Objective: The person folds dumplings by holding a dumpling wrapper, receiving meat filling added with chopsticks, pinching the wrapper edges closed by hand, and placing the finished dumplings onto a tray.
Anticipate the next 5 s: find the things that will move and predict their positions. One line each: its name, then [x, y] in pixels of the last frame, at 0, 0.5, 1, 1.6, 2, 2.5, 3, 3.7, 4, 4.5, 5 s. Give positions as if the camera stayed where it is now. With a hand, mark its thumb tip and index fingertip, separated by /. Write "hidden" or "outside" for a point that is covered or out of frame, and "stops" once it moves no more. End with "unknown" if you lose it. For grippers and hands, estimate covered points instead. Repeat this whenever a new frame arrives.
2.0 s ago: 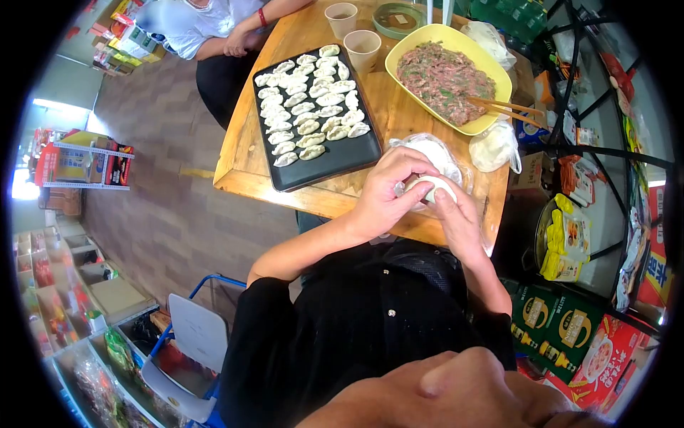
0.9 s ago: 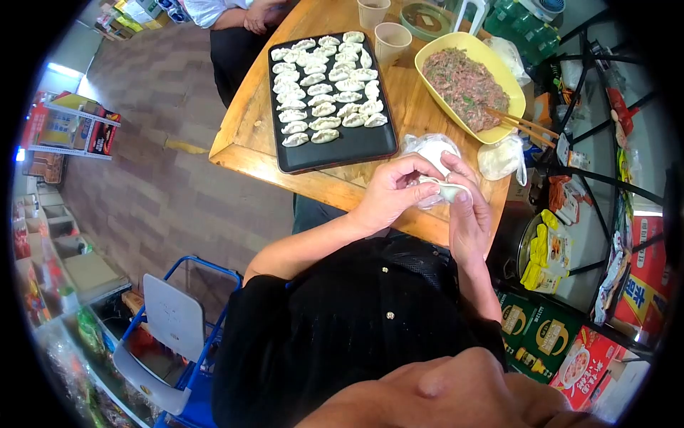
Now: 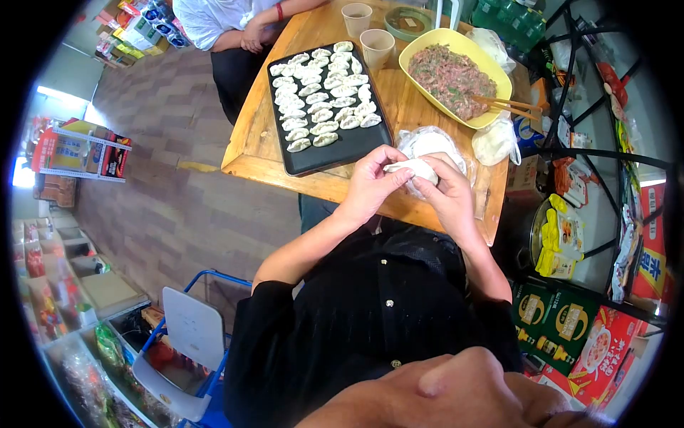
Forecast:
white dumpling: [414, 171] [419, 166] [405, 165] [397, 169] [398, 172] stops
left hand: [410, 173]/[408, 166] [411, 170]/[412, 161] [415, 171]/[416, 164] [411, 175]/[411, 170] [406, 174]/[405, 169] [407, 184]/[409, 178] [403, 180]/[401, 174] [402, 176]/[401, 170] [401, 180]/[403, 172] stops
right hand: [418, 177]/[414, 164] [430, 177]/[435, 154] [426, 173]/[432, 150] [418, 175]/[429, 150] [416, 184]/[427, 156] [414, 185]/[428, 157] [409, 189]/[422, 159] [411, 185]/[428, 153] [409, 181]/[428, 147] [408, 185]/[426, 151] [406, 181]/[422, 147]

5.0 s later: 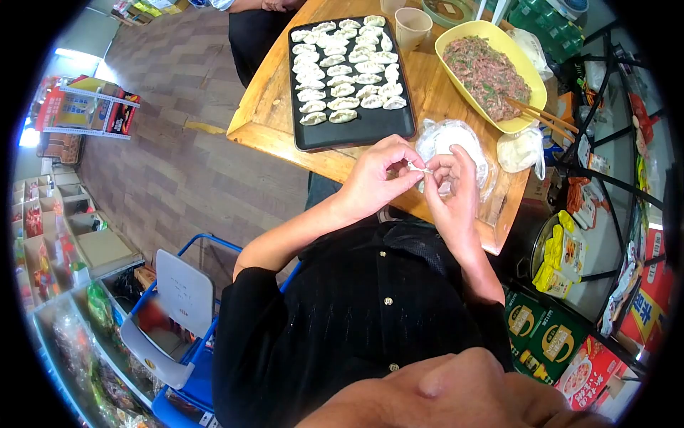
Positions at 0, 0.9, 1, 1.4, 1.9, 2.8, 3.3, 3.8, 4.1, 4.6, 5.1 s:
white dumpling: [418, 170] [416, 171] [414, 171] [393, 151] [396, 154] [365, 158] [318, 124] [318, 121] [320, 126] stops
left hand: [417, 176]/[421, 168] [410, 177]/[416, 162] [407, 175]/[414, 161] [386, 146]/[392, 138] [388, 156]/[392, 139] [368, 167]/[371, 145] [319, 138]/[320, 124] [317, 136]/[321, 125] [318, 135]/[323, 126] [377, 158]/[381, 153] [399, 214]/[396, 209]
right hand: [427, 177]/[451, 144] [422, 178]/[432, 155] [420, 177]/[423, 158] [406, 161]/[417, 131] [393, 166]/[393, 145] [390, 175]/[385, 153] [407, 180]/[400, 169] [411, 181]/[406, 170] [432, 172]/[427, 162] [543, 154]/[549, 138] [538, 113]/[540, 105]

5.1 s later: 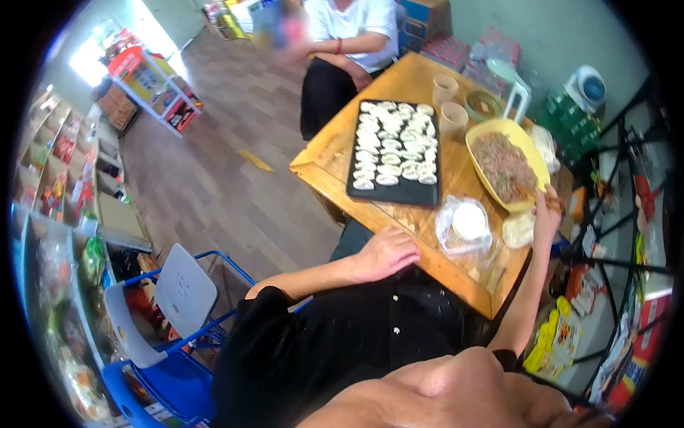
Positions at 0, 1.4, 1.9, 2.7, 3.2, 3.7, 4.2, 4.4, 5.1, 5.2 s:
left hand: [416, 257]/[415, 252] [471, 229]/[482, 215] [473, 221]/[483, 206] [475, 220]/[485, 209] [478, 241]/[482, 230] [479, 240]/[480, 231] [475, 236]/[480, 229] [475, 236]/[479, 229] [472, 236]/[478, 220] [465, 241]/[478, 224]
right hand: [537, 194]/[541, 188] [484, 240]/[484, 238] [487, 237]/[495, 227] [487, 237]/[495, 225] [488, 236]/[492, 230] [487, 238]/[493, 229] [488, 238]/[492, 232] [489, 238]/[493, 232] [487, 237]/[488, 233] [486, 237]/[487, 238]

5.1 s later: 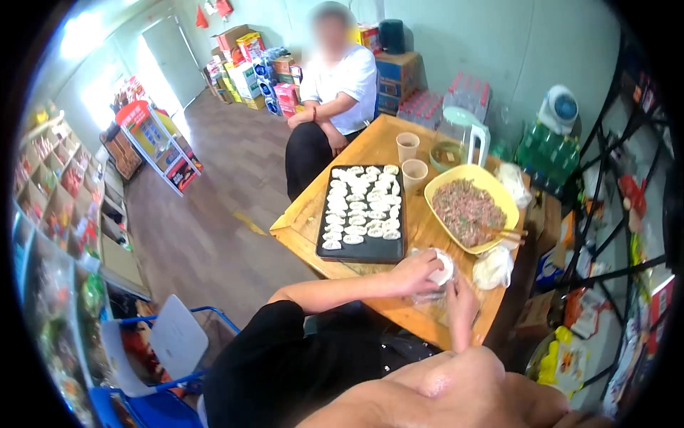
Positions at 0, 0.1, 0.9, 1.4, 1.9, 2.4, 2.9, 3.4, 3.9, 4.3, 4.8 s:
round dumpling wrapper: [439, 269] [438, 268] [436, 269] [431, 264] [431, 263] [427, 259] stops
left hand: [435, 283]/[439, 267] [428, 289]/[439, 271] [427, 285]/[437, 270] [417, 278]/[427, 265] [416, 279]/[418, 269] [412, 277]/[413, 270] [411, 274]/[414, 269] [409, 275]/[413, 270] [414, 273]/[419, 267] stops
right hand: [451, 282]/[453, 278] [450, 282]/[452, 283] [450, 283]/[449, 280] [425, 287]/[432, 271] [421, 286]/[424, 262] [421, 280]/[422, 257] [421, 280]/[425, 257] [420, 278]/[424, 255] [421, 278]/[427, 257] [422, 278]/[427, 274] [424, 274]/[425, 271]

